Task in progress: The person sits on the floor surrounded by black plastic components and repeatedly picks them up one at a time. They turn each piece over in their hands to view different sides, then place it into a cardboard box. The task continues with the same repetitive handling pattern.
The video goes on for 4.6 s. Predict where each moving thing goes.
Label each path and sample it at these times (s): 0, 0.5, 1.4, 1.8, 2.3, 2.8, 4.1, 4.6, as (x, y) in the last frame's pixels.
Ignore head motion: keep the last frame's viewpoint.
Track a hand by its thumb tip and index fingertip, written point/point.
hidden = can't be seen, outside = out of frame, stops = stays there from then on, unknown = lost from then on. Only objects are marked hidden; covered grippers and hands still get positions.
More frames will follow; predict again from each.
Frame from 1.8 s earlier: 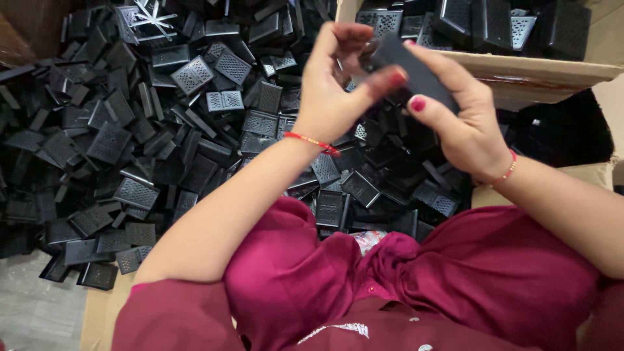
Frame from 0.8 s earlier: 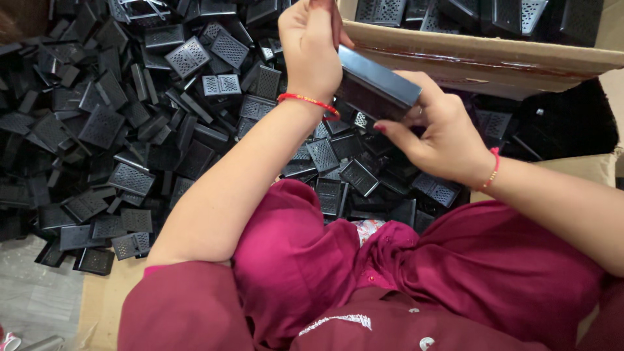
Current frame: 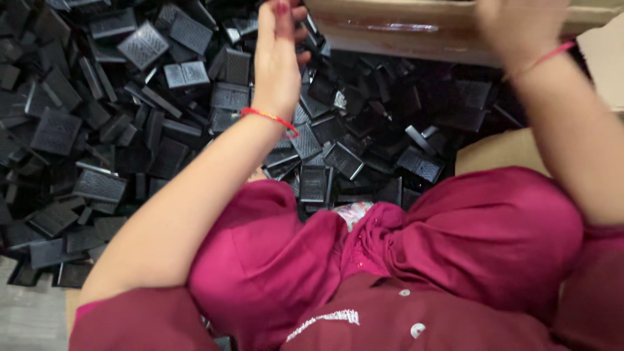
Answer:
black plastic case half: hidden hidden hidden (360, 167) (359, 128) (378, 7) (385, 43) (390, 40)
black perforated plastic cover: hidden hidden hidden (294, 161) (285, 165) (317, 47) (363, 40) (364, 40)
left hand: (283, 10)/outside (306, 83)/(306, 76) (306, 161)/(307, 160) (285, 160)/(294, 153) (283, 146)/(292, 138) (295, 34)/outside (389, 51)/outside (390, 36)/outside

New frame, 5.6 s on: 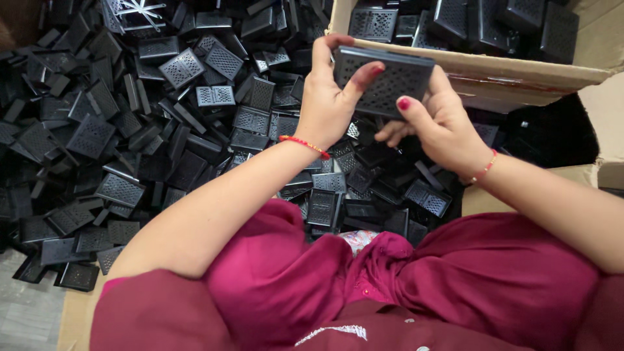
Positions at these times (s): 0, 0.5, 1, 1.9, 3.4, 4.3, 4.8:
black plastic case half: (289, 128) (289, 128) (289, 128) (371, 198) (394, 110) (382, 103) (378, 92)
left hand: (375, 69)/(348, 41) (366, 109)/(341, 73) (283, 159)/(278, 138) (348, 197)/(353, 192) (385, 134)/(376, 85) (370, 111)/(360, 97) (351, 91)/(350, 88)

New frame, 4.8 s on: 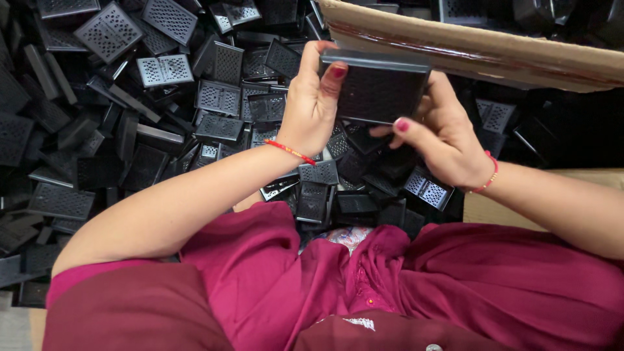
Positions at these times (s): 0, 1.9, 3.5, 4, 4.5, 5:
black plastic case half: hidden (295, 72) (362, 156) (376, 129) (378, 89) (382, 79)
black perforated plastic cover: hidden hidden (187, 83) (257, 84) (347, 70) (357, 74)
left hand: (339, 66)/(336, 55) (290, 68)/(295, 57) (182, 83)/(162, 73) (272, 84)/(263, 67) (366, 123)/(360, 36) (379, 116)/(367, 42)
right hand: (401, 123)/(401, 76) (387, 141)/(376, 122) (367, 181)/(342, 137) (382, 153)/(359, 111) (386, 122)/(377, 59) (400, 111)/(386, 56)

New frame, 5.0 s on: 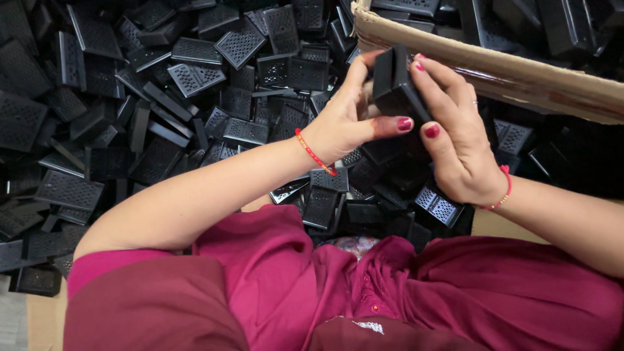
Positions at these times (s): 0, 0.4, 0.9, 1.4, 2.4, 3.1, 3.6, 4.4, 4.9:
black plastic case half: (409, 93) (413, 95) (411, 98) (408, 98) (490, 145) (484, 120) (465, 72) outside hidden
black perforated plastic cover: (384, 86) (388, 89) (389, 90) (387, 93) (455, 134) (460, 132) (447, 107) (538, 7) hidden
left hand: (402, 129)/(395, 53) (402, 134)/(397, 46) (401, 138)/(393, 45) (399, 144)/(392, 54) (469, 194)/(443, 43) (443, 109)/(439, 5) (410, 68)/(406, 33) (365, 94)/(344, 25) (319, 80)/(296, 18)
right hand: (427, 126)/(418, 71) (434, 127)/(422, 79) (427, 130)/(413, 79) (428, 135)/(409, 93) (529, 177)/(528, 114) (462, 198)/(541, 122) (484, 151)/(531, 69) (547, 54)/(555, 9) unknown

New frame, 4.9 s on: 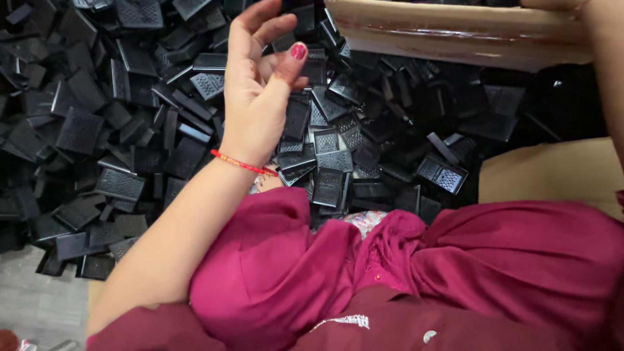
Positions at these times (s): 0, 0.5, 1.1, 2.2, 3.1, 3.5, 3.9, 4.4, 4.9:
black plastic case half: hidden (307, 76) (305, 82) (432, 104) (424, 44) (476, 15) (437, 25) (430, 30) (435, 45)
black perforated plastic cover: hidden hidden hidden (384, 126) (384, 40) (408, 35) (400, 29) (401, 33) (415, 49)
left hand: (298, 54)/(275, 9) (286, 81)/(294, 70) (298, 97)/(299, 98) (375, 115)/(385, 97) (389, 44)/outside (424, 54)/outside (442, 68)/outside (432, 47)/outside (438, 40)/outside

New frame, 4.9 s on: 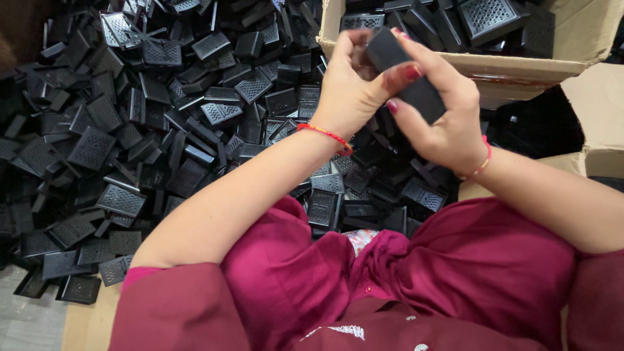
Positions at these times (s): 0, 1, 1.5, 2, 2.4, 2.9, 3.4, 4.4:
black plastic case half: (409, 76) (396, 55) (457, 25) hidden hidden hidden hidden hidden
black perforated plastic cover: (394, 78) (393, 74) (454, 30) hidden hidden hidden hidden hidden
black plastic case half: hidden hidden hidden hidden (303, 142) (304, 154) (391, 170) (395, 156)
black perforated plastic cover: hidden hidden hidden hidden (282, 103) (282, 103) (282, 103) (288, 116)
left hand: (410, 70)/(379, 34) (352, 38)/(349, 30) (343, 64)/(331, 49) (320, 95)/(310, 74) (270, 121)/(269, 111) (305, 169)/(302, 168) (385, 182)/(378, 179) (282, 123)/(285, 107)
right hand: (397, 105)/(406, 44) (413, 91)/(415, 49) (451, 47)/(461, 25) (477, 43)/(495, 41) (402, 136)/(397, 92) (401, 168)/(390, 136) (377, 195)/(377, 117) (390, 167)/(385, 123)

